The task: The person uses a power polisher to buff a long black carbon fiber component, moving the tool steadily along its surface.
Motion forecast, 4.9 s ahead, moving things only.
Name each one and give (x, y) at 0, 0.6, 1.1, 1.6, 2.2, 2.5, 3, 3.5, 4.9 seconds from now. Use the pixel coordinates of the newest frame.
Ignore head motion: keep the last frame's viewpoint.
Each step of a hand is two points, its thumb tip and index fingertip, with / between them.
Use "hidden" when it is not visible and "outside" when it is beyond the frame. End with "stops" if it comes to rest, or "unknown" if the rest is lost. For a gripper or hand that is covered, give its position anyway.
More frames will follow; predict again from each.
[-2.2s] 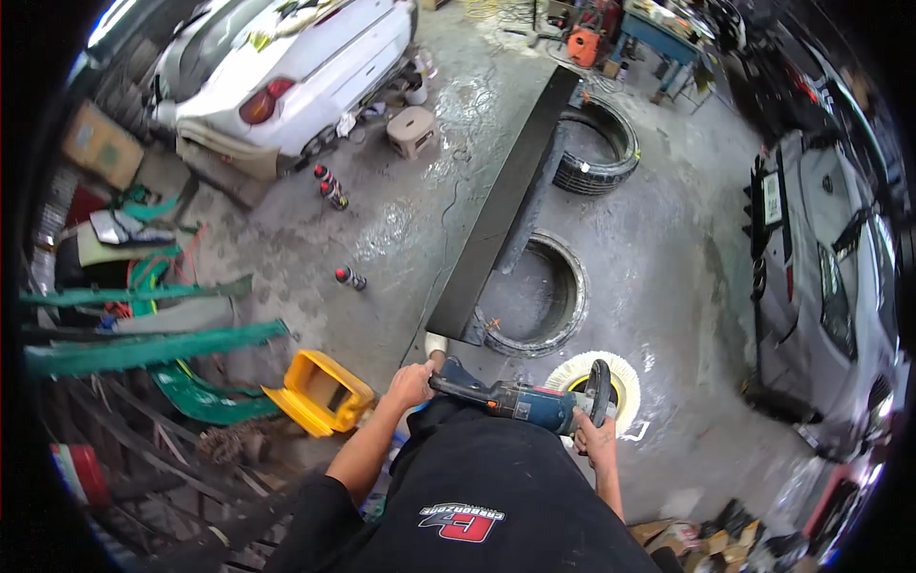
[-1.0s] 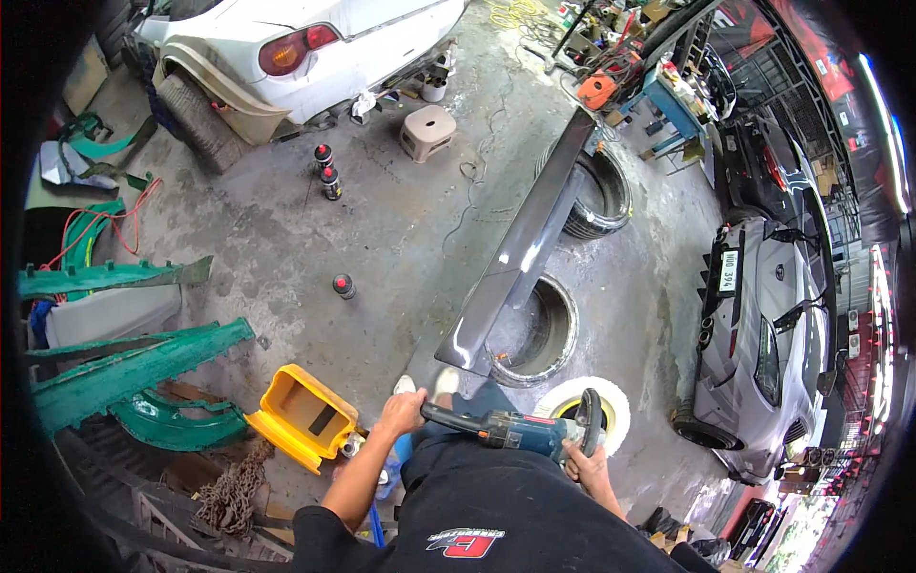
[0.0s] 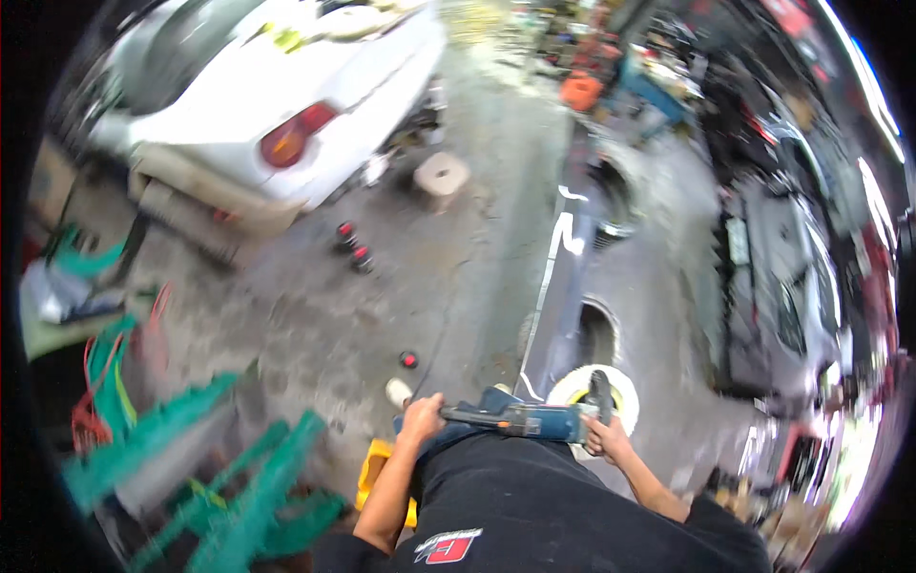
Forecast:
blue power polisher with wool pad: (558, 420) (516, 391) (461, 366) (380, 364) (385, 393) (414, 372) (487, 263) (560, 225) (544, 180)
left hand: (440, 414)/(441, 402) (310, 423)/(309, 427) (287, 393)/(289, 397) (229, 318)/(229, 323) (242, 286)/(242, 291) (284, 279)/(283, 282) (386, 184)/(383, 185) (436, 169)/(435, 169) (526, 158)/(537, 170)
right hand: (584, 419)/(594, 425) (535, 391)/(544, 405) (484, 368)/(494, 388) (399, 372)/(400, 398) (405, 409)/(399, 427) (435, 387)/(429, 407) (496, 278)/(488, 292) (575, 241)/(570, 252) (538, 170)/(532, 182)

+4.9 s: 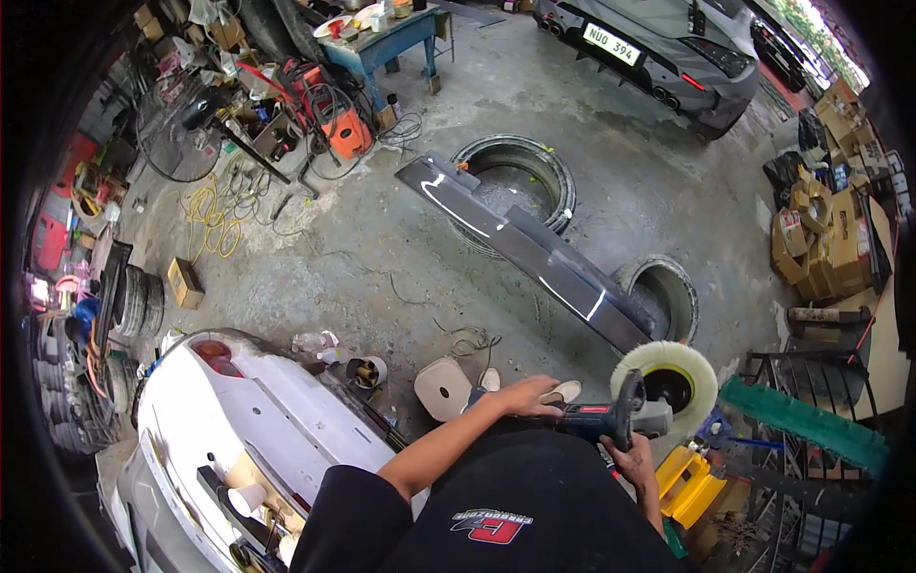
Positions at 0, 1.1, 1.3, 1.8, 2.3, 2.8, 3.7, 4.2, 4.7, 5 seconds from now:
blue power polisher with wool pad: (604, 417) (642, 443) (639, 447) (638, 445) (639, 441) (643, 453) (662, 454) stops
left hand: (559, 413)/(558, 383) outside/(734, 569) (737, 571)/(751, 564) outside/(747, 560) (481, 432)/(478, 427) (467, 413)/(463, 409) (503, 430)/(497, 426) (499, 428)/(493, 428) (503, 425)/(498, 425) (499, 438)/(493, 438)
right hand: (607, 441)/(611, 443) (644, 459)/(644, 467) (639, 461)/(637, 467) (635, 457)/(634, 464) (641, 456)/(642, 465) (643, 465)/(639, 473) (662, 464)/(660, 477) (663, 464)/(657, 473) (666, 462)/(666, 475) (667, 458)/(668, 471)

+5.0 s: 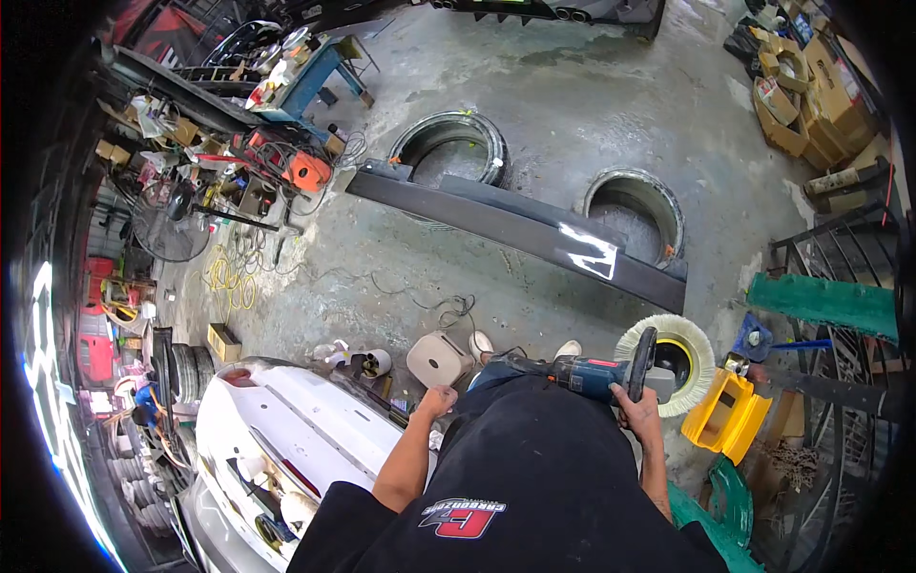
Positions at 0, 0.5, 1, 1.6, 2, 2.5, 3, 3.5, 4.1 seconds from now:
blue power polisher with wool pad: (607, 377) (603, 378) (610, 375) (610, 374) (605, 359) (608, 321) (630, 290) (660, 269) (657, 262)
left hand: (456, 393)/(455, 395) (462, 385)/(461, 387) (465, 388)/(462, 389) (465, 389)/(463, 390) (462, 399)/(461, 401) (464, 330)/(463, 331) (475, 374)/(475, 382) (518, 343)/(516, 346) (532, 361)/(532, 365)
right hand: (615, 386)/(624, 403) (618, 383)/(626, 401) (620, 382)/(627, 395) (618, 380)/(626, 394) (616, 366)/(624, 382) (616, 329)/(625, 346) (643, 294)/(656, 308) (674, 266)/(688, 281) (668, 249)/(684, 257)

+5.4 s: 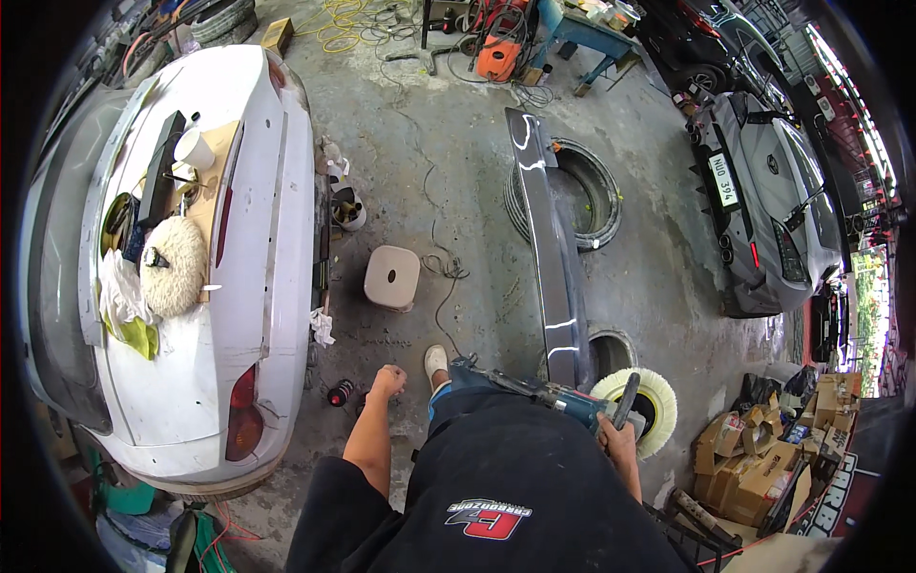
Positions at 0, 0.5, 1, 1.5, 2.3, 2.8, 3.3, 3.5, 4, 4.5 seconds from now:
blue power polisher with wool pad: (587, 410) (589, 410) (589, 410) (579, 415) (574, 418) (578, 430) (569, 458) (564, 465) (569, 397) (523, 381)
left hand: (404, 374)/(405, 379) (399, 391)/(401, 392) (397, 387)/(399, 388) (383, 395)/(386, 397) (428, 362)/(424, 360) (617, 394)/(613, 386) (595, 441)/(589, 439) (567, 435)/(562, 429) (510, 409)/(534, 374) (447, 407)/(443, 385)
right hand: (601, 415)/(605, 427) (603, 416)/(608, 430) (608, 416)/(612, 427) (595, 421)/(600, 440) (589, 432)/(587, 450) (563, 454)/(562, 457) (553, 478)/(550, 479) (554, 480)/(548, 486) (541, 415)/(543, 417) (552, 374)/(548, 376)

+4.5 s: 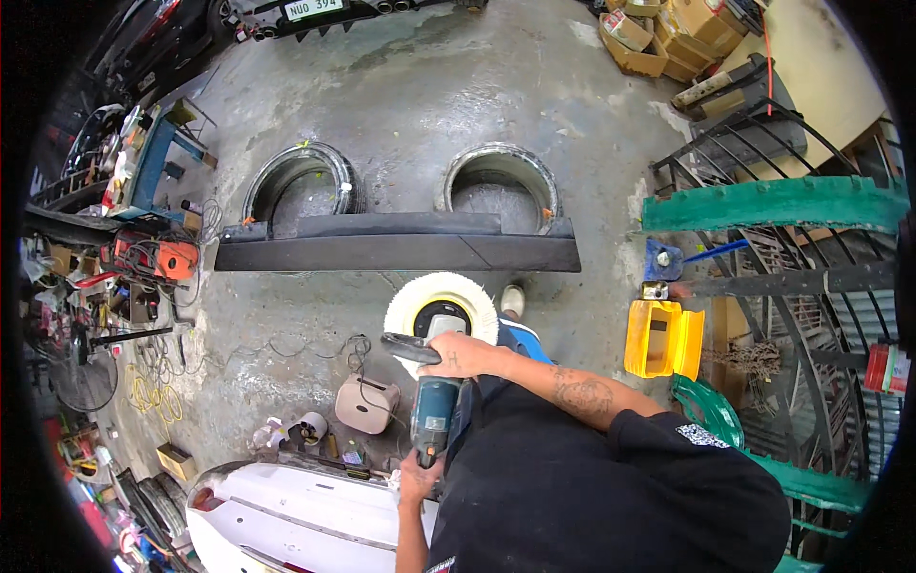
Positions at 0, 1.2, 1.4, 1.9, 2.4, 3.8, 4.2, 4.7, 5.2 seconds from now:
blue power polisher with wool pad: (438, 384) (492, 290) (496, 288) (537, 274) (487, 274) (511, 292) (505, 292) (567, 276) (548, 280)
left hand: (449, 461)/(432, 450) (495, 350)/(482, 356) (499, 344)/(487, 349) (529, 329)/(519, 334) (487, 333)/(481, 341) (502, 345)/(489, 347) (501, 347)/(489, 350) (556, 322)/(541, 326) (537, 329)/(525, 329)
right hand: (424, 375)/(435, 362) (492, 267)/(495, 268) (495, 264)/(497, 263) (538, 248)/(543, 253) (486, 247)/(492, 253) (516, 270)/(517, 275) (514, 268)/(518, 271) (580, 253)/(583, 258) (555, 258)/(559, 263)

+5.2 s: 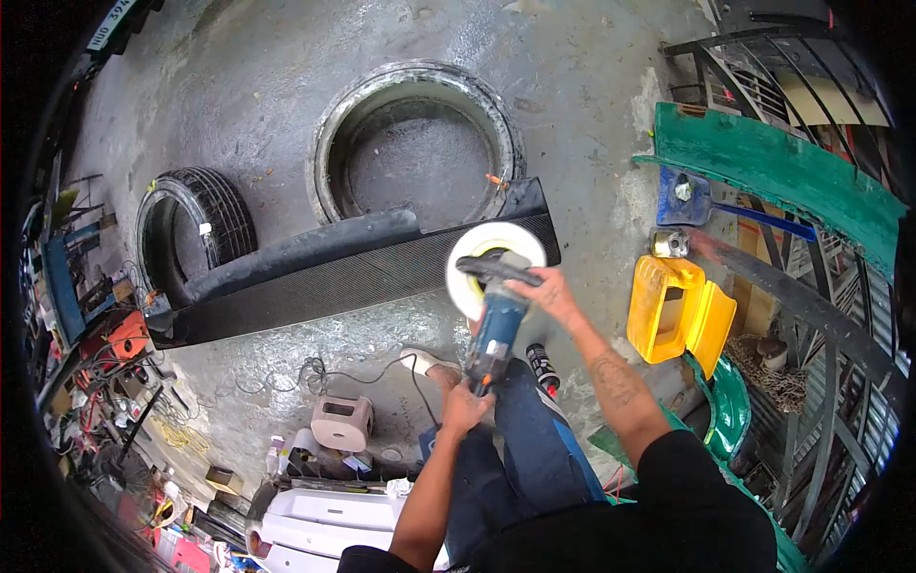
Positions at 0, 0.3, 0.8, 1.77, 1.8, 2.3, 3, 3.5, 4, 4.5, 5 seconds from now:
blue power polisher with wool pad: (499, 315) (401, 348) (508, 312) (416, 351) (427, 349) (461, 323) (251, 368) (279, 377) (308, 381) (319, 372) (431, 353)
left hand: (489, 397)/(475, 386) (415, 428)/(408, 428) (499, 392)/(483, 380) (434, 426)/(423, 422) (449, 420)/(436, 415) (470, 398)/(459, 394) (287, 422)/(285, 423) (318, 430)/(313, 425) (334, 431)/(322, 421) (322, 429)/(309, 414) (393, 412)/(380, 397)
right hand: (507, 287)/(517, 281) (395, 329)/(408, 319) (518, 285)/(525, 282) (398, 335)/(407, 316) (422, 326)/(430, 312) (477, 288)/(486, 292) (228, 359)/(242, 342) (260, 379)/(270, 358) (285, 385)/(300, 368) (314, 377)/(322, 365) (458, 365)/(464, 354)

